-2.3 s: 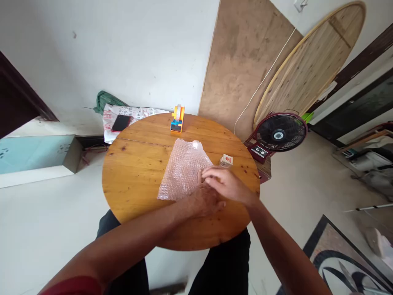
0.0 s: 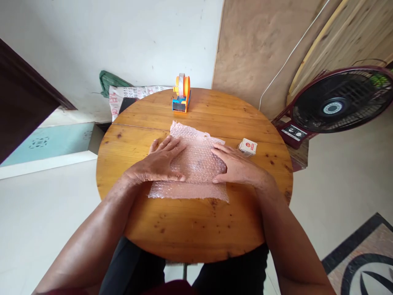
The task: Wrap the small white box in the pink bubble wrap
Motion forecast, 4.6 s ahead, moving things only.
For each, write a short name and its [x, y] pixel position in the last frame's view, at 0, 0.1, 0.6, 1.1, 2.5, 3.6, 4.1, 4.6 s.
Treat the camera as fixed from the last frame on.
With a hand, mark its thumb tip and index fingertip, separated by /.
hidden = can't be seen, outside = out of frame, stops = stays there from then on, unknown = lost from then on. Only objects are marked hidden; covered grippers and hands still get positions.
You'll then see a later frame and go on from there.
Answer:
pink bubble wrap sheet: [193, 163] [193, 163] [194, 164] [194, 163] [194, 160] [190, 161] [187, 164] [181, 161]
small white box with red logo: [247, 147] [247, 147] [247, 147] [247, 147] [247, 147] [239, 148] [206, 149] [187, 197]
left hand: [184, 179]/[186, 145] [185, 177]/[186, 146] [197, 191]/[205, 161] [196, 188]/[200, 154] [204, 203]/[218, 173] [201, 204]/[216, 172] [199, 193]/[214, 173] [196, 181]/[205, 157]
right hand: [214, 180]/[210, 150] [215, 180]/[210, 149] [214, 180]/[209, 150] [216, 177]/[212, 149] [220, 168]/[213, 149] [230, 152]/[232, 128] [205, 145]/[205, 141] [193, 208]/[177, 178]

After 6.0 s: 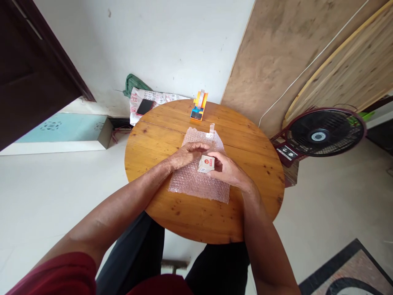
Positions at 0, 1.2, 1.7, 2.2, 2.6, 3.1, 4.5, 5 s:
pink bubble wrap sheet: [199, 167] [207, 169] [212, 160] [212, 159] [210, 154] [209, 157] [208, 159] [203, 159]
left hand: [206, 155]/[210, 150] [194, 194]/[201, 183] [202, 180]/[204, 180] [204, 175]/[204, 175] [208, 161]/[203, 162] [210, 163]/[206, 165] [207, 163]/[202, 158] [195, 162]/[186, 155]
right hand: [211, 173]/[206, 157] [211, 174]/[207, 158] [210, 173]/[208, 163] [208, 171]/[206, 161] [220, 164]/[215, 154] [217, 165]/[218, 167] [209, 164]/[210, 165] [210, 165]/[211, 166]

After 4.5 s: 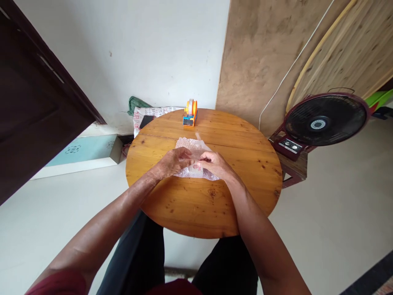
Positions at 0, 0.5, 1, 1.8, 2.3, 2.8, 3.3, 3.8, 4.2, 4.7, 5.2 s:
left hand: [194, 163]/[191, 159] [184, 164]/[177, 158] [190, 167]/[177, 167] [191, 165]/[187, 164] [195, 168]/[195, 169] [195, 171]/[199, 166] [194, 170]/[201, 166] [195, 171]/[201, 166] [195, 171]/[201, 167] [195, 171]/[202, 167] [194, 171]/[199, 164]
right hand: [198, 164]/[200, 165] [198, 164]/[200, 166] [197, 164]/[200, 165] [195, 165]/[200, 165] [197, 164]/[198, 164] [201, 160]/[201, 162] [204, 162]/[204, 160] [209, 168]/[213, 170] [208, 168]/[211, 169] [205, 162]/[210, 154] [202, 159]/[206, 147]

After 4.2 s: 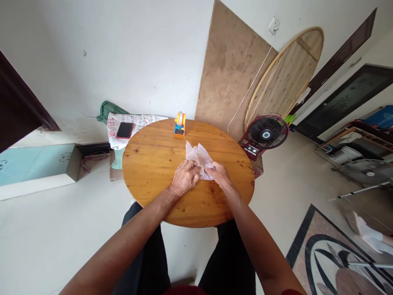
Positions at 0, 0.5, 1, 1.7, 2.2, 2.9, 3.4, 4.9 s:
left hand: [197, 173]/[201, 169] [197, 173]/[201, 169] [197, 173]/[200, 167] [197, 169]/[194, 170] [199, 169]/[193, 169] [199, 170]/[193, 169] [198, 170]/[195, 167] [199, 170]/[202, 165]
right hand: [206, 169]/[207, 170] [205, 165]/[206, 158] [203, 162]/[203, 152] [205, 170]/[199, 157] [208, 158]/[201, 154] [206, 157]/[200, 159] [202, 153]/[197, 154] [195, 154]/[197, 155]

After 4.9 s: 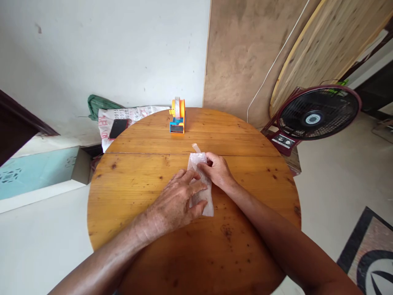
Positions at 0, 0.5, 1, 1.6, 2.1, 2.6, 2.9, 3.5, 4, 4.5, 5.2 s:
pink bubble wrap sheet: [201, 183] [200, 184] [200, 183] [200, 183] [201, 180] [202, 181] [202, 183] [202, 186] [199, 195] [200, 201] [204, 214]
left hand: [202, 202]/[208, 190] [204, 201]/[208, 190] [203, 200]/[205, 197] [202, 201]/[204, 197] [203, 200]/[206, 196] [200, 198]/[197, 192] [200, 199]/[202, 192] [208, 219]/[203, 210] [199, 211]/[202, 203] [200, 209]/[202, 200] [197, 211]/[198, 207]
right hand: [199, 165]/[202, 166] [198, 165]/[205, 168] [198, 164]/[204, 167] [199, 162]/[207, 167] [202, 161]/[206, 165] [202, 167]/[208, 171] [203, 167]/[209, 172] [202, 174]/[210, 175] [199, 192]/[208, 193] [207, 208]/[202, 202] [212, 223]/[203, 223]

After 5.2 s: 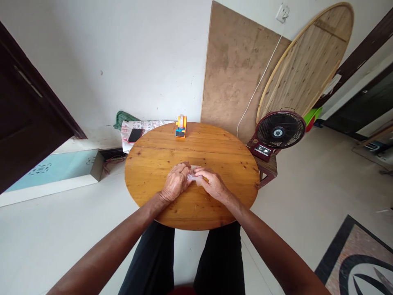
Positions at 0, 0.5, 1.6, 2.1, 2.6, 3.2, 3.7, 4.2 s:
pink bubble wrap sheet: [195, 175] [194, 176] [196, 160] [197, 158] [200, 160] [199, 160] [198, 159] [194, 157]
left hand: [191, 176]/[192, 174] [187, 183]/[189, 182] [199, 155]/[197, 157] [201, 157]/[202, 155] [204, 161]/[204, 157] [203, 158]/[203, 156] [201, 152]/[200, 156] [197, 148]/[197, 152]
right hand: [198, 177]/[194, 178] [203, 184]/[194, 179] [199, 161]/[198, 157] [201, 154]/[200, 159] [203, 153]/[202, 153] [203, 152]/[201, 155] [203, 154]/[199, 155] [200, 157]/[194, 154]

